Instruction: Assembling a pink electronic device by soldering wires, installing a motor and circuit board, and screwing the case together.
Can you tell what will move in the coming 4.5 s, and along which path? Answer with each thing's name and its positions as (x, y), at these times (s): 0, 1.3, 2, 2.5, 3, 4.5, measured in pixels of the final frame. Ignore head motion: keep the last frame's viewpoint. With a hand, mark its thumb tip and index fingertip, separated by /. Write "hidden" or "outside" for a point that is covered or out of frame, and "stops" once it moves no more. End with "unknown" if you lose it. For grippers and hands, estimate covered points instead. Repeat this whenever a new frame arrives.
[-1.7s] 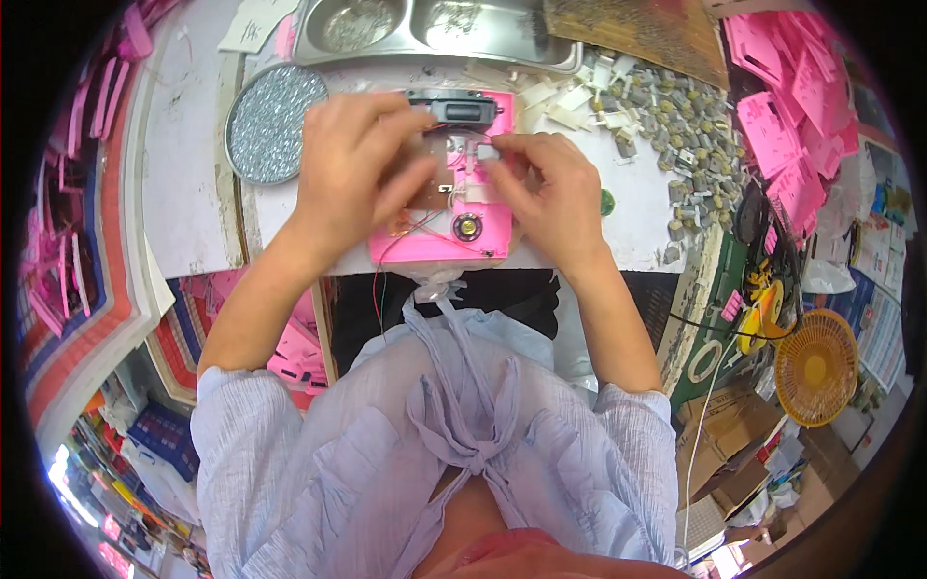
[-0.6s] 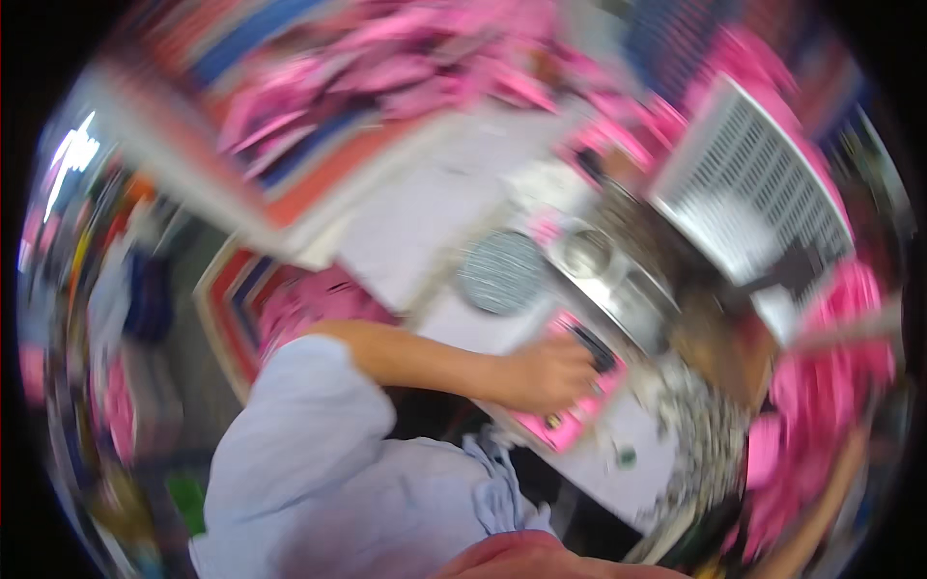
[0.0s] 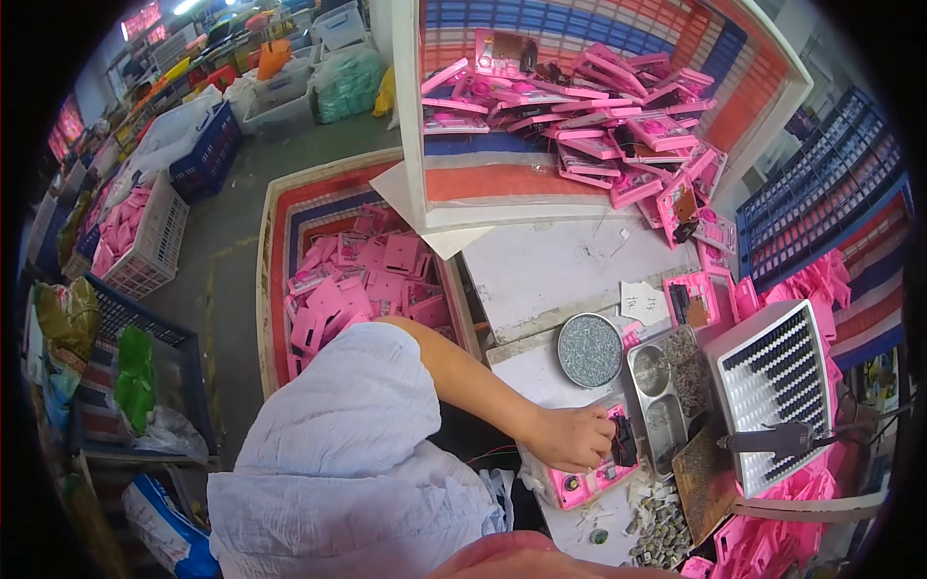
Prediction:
pink plastic back cover: hidden (600, 463) (592, 452) stops
left hand: (585, 470)/(590, 464) (592, 451)/(628, 425) (571, 434)/(602, 408) (558, 433)/(585, 406) (566, 438)/(593, 433) (593, 341)/(590, 337)
right hand: (781, 547)/(786, 542) (575, 503)/(610, 498) (570, 494)/(601, 479) (570, 494)/(594, 475) (584, 492)/(597, 472) (606, 343)/(607, 347)

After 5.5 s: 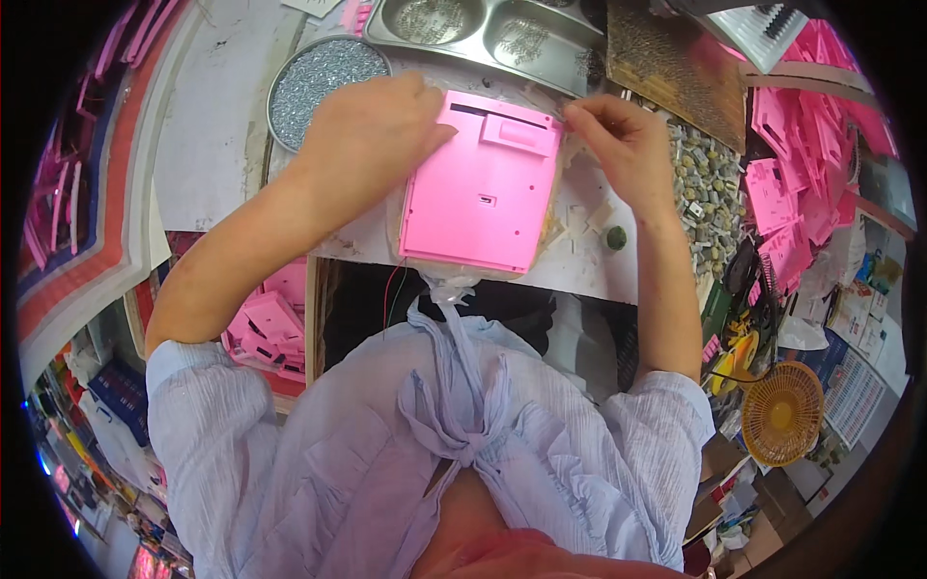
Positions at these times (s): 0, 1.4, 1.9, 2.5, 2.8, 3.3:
gray electric screwdriver: outside outside hidden hidden hidden (705, 16)
left hand: (432, 118)/(416, 106) (404, 135)/(402, 138) (313, 85)/(308, 81) (506, 240)/(517, 229) (480, 218)/(494, 196) (318, 86)/(312, 85)
right hand: (568, 115)/(566, 109) (528, 207)/(540, 199) (541, 197)/(547, 188) (586, 219)/(590, 210) (607, 217)/(611, 205) unknown

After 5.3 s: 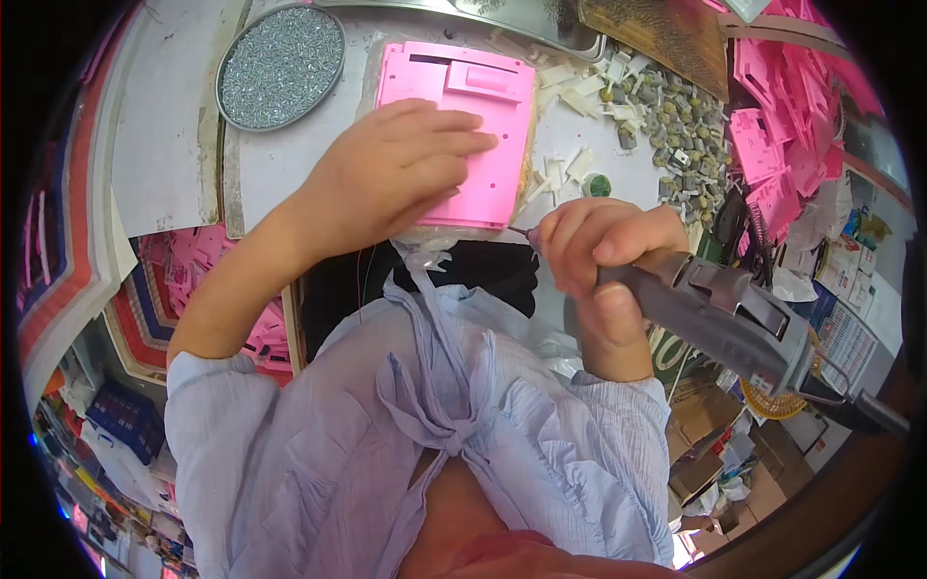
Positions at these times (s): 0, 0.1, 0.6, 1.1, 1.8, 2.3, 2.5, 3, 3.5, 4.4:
gray electric screwdriver: (695, 307) (691, 307) (675, 322) (664, 324) (698, 221) (704, 73) (693, 37) outside (694, 196) (733, 218)
left hand: (429, 178)/(435, 166) (439, 189)/(443, 178) (443, 188)/(441, 180) (445, 186)/(443, 180) (450, 190)/(453, 181) (445, 193)/(443, 190) (445, 190)/(444, 186) (433, 165)/(449, 145) (440, 167)/(451, 150) (430, 165)/(443, 155)
right hand: (611, 316)/(610, 242) (595, 317)/(596, 248) (562, 315)/(576, 261) (560, 320)/(569, 282) (557, 176)/(576, 157) (590, 42)/(591, 32) (560, 28)/(555, 16) (598, 26)/outside (575, 221)/(547, 149) (644, 269)/(620, 153)

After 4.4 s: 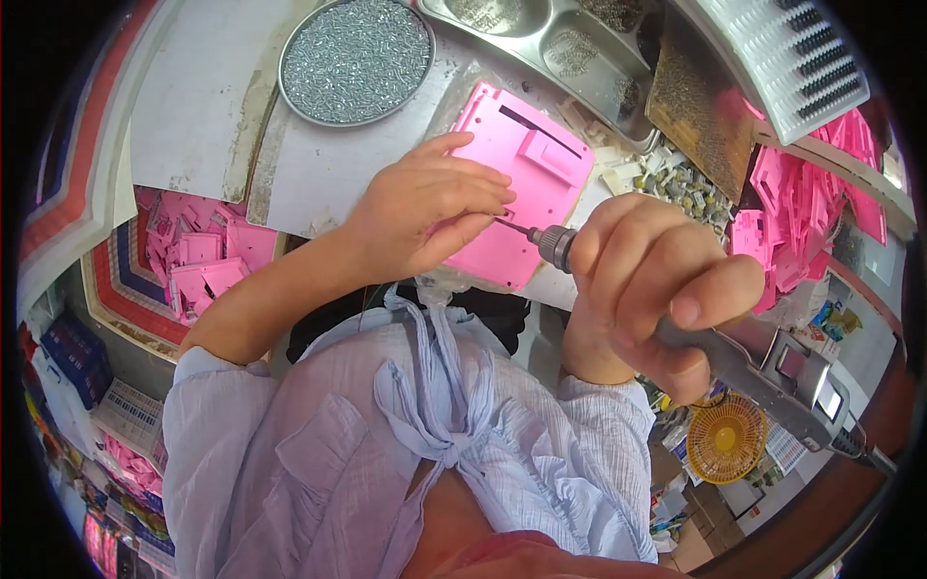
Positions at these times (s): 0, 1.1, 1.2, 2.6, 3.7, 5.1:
gray electric screwdriver: (731, 355) (691, 78) (695, 81) (775, 213) (721, 131) (669, 362)
left hand: (479, 215)/(497, 211) (372, 55)/(357, 62) (375, 55)/(360, 62) (468, 144)/(453, 149) (460, 202)/(456, 200) (435, 207)/(423, 201)
right hand: (676, 392)/(688, 316) (549, 30)/(554, 24) (554, 32)/(557, 22) (755, 214)/(728, 93) (553, 64)/(568, 71) (611, 414)/(578, 252)

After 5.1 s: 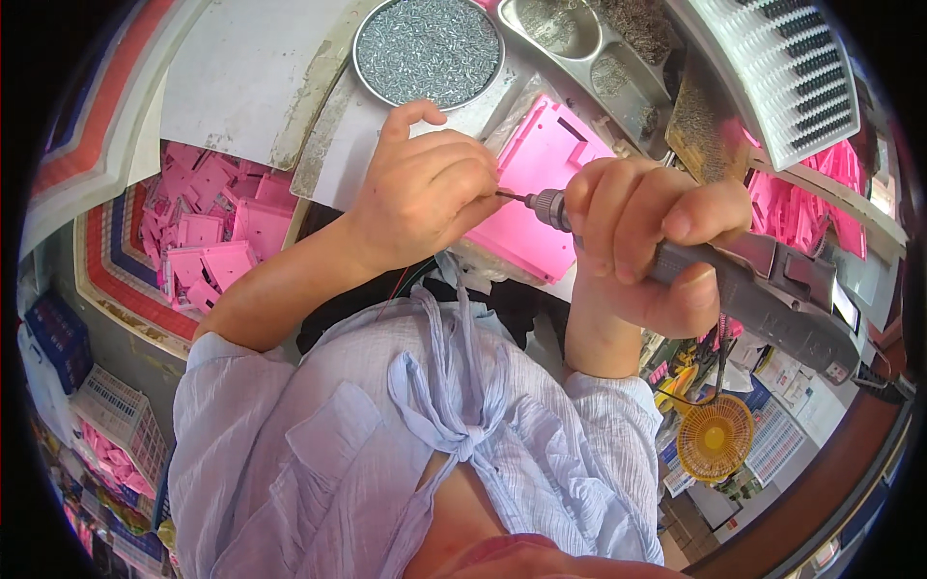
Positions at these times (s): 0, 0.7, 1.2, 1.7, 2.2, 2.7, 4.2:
gray electric screwdriver: (739, 287) (722, 291) (682, 250) (673, 262) (681, 342) (595, 373) (740, 275)
left hand: (489, 196)/(485, 188) (478, 211)/(480, 202) (430, 155)/(409, 155) (465, 207)/(461, 196) (475, 218)/(471, 210) (438, 228)/(497, 197) (534, 221)/(559, 209)
right hand: (711, 323)/(674, 223) (666, 316)/(642, 223) (587, 210)/(579, 170) (542, 237)/(552, 199) (613, 340)/(602, 259) (474, 303)/(496, 274) (676, 215)/(679, 202)

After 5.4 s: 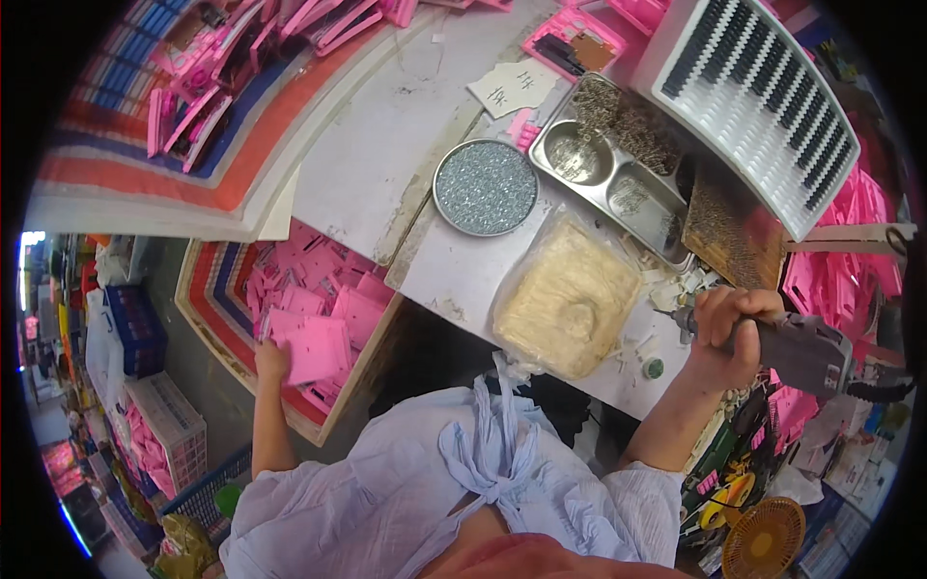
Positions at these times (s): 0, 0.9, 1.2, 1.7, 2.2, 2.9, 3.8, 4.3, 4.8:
gray electric screwdriver: (782, 347) (807, 211) (807, 211) (807, 211) (807, 211) (807, 211) (807, 211) (807, 211) hidden
pink device base with circuit board: (575, 45) (564, 12) (606, 187) (587, 313) (586, 298) stops
left hand: (290, 331)/(278, 332) (558, 24)/(546, 8) (618, 163)/(582, 157) (522, 363)/(550, 345) (532, 343)/(559, 328) (539, 372)/(555, 363) (510, 343)/(515, 331) stops
right hand: (749, 335)/(750, 303) (686, 303)/(733, 274) (522, 221)/(567, 160) (622, 296)/(608, 315) (618, 299)/(639, 304) (564, 368)/(579, 340) (619, 336)/(631, 323) (753, 94)/(757, 89) (839, 209)/(840, 208)

